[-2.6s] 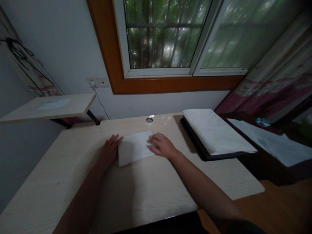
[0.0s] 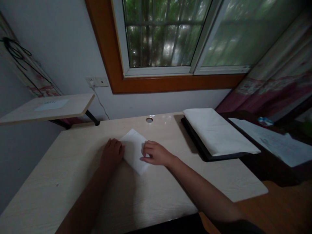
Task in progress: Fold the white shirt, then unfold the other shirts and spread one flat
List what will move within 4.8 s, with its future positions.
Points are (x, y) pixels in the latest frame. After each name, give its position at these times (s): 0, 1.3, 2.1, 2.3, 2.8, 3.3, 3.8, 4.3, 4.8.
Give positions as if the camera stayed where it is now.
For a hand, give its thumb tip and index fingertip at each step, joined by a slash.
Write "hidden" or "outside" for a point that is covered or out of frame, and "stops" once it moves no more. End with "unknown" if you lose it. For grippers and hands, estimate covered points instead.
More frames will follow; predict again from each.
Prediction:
white shirt: (136, 151) (136, 153) (138, 154) (138, 156) (138, 160) (135, 160) (134, 160) (136, 160) (157, 150)
left hand: (124, 147)/(125, 146) (115, 144)/(111, 141) (121, 144)/(116, 136) (123, 143)/(115, 137) (130, 148)/(117, 135) (125, 147)/(113, 134) (124, 147)/(113, 133) (126, 147)/(115, 133) (123, 146)/(116, 132)
right hand: (142, 160)/(145, 157) (148, 146)/(145, 144) (147, 146)/(152, 151) (147, 148)/(153, 153) (146, 151)/(152, 154) (145, 148)/(145, 150) (145, 150)/(140, 149) (145, 152)/(141, 142) (159, 139)/(156, 132)

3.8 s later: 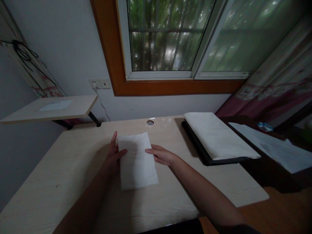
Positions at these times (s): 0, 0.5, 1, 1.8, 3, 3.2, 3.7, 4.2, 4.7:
white shirt: (137, 161) (138, 161) (160, 152) (215, 127) (211, 133) (212, 134) (218, 135) stops
left hand: (126, 149)/(115, 134) (128, 148)/(118, 134) (125, 147)/(119, 134) (124, 148)/(121, 135) (127, 149)/(130, 142) stops
right hand: (147, 152)/(142, 151) (146, 154)/(143, 144) (161, 142)/(158, 135) (212, 115)/(207, 115) (198, 124)/(195, 118) (193, 124)/(191, 118) (198, 131)/(195, 121) (208, 147)/(200, 136) (197, 156)/(189, 139)

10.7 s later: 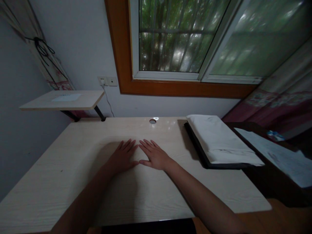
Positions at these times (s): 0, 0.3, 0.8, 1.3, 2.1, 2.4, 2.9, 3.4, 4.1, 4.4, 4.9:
white shirt: (218, 138) (218, 138) (218, 138) (218, 138) (218, 138) (219, 138) (218, 137) (197, 128) (139, 138) (139, 138) (138, 142)

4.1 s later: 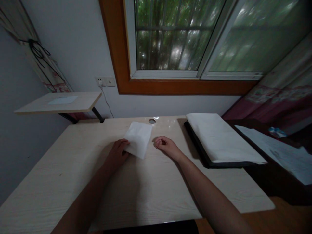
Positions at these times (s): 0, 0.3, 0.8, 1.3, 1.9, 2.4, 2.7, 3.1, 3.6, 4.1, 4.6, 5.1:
white shirt: (138, 139) (138, 139) (137, 143) (137, 140) (146, 143) (150, 136) (148, 139) (148, 143) (149, 140) (149, 143) (150, 144) (148, 155)
left hand: (126, 152)/(130, 144) (125, 150)/(129, 147) (130, 154)/(132, 151) (133, 159)/(138, 153) (139, 164)/(142, 157) (132, 154)/(132, 153) (127, 152)/(127, 154) (129, 158)/(129, 160) (129, 155)/(132, 151) (129, 153)/(133, 148) (129, 150)/(128, 152) (129, 152)/(129, 154)
right hand: (156, 145)/(155, 143) (156, 146)/(154, 144) (153, 147)/(151, 144) (141, 161)/(138, 149) (162, 138)/(161, 137) unknown

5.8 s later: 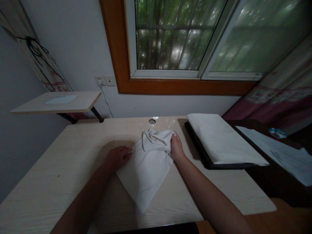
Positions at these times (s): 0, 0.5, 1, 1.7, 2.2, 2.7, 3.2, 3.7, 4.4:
white shirt: (147, 164) (146, 164) (144, 162) (138, 151) (138, 151) (142, 152) (144, 155) (139, 165) (142, 146)
left hand: (130, 154)/(132, 151) (128, 151)/(128, 151) (125, 148)/(124, 149) (110, 144)/(109, 143) (112, 145)/(112, 145) (131, 161)/(135, 160) (137, 170)/(144, 165) (131, 154)/(136, 149) (112, 144)/(112, 143)
right hand: (170, 134)/(168, 135) (170, 135)/(168, 134) (172, 134)/(169, 132) (185, 131)/(183, 130) (175, 135)/(174, 133) (151, 149)/(146, 140) (153, 151)/(148, 150) (148, 164)/(145, 165) (170, 140)/(167, 143)

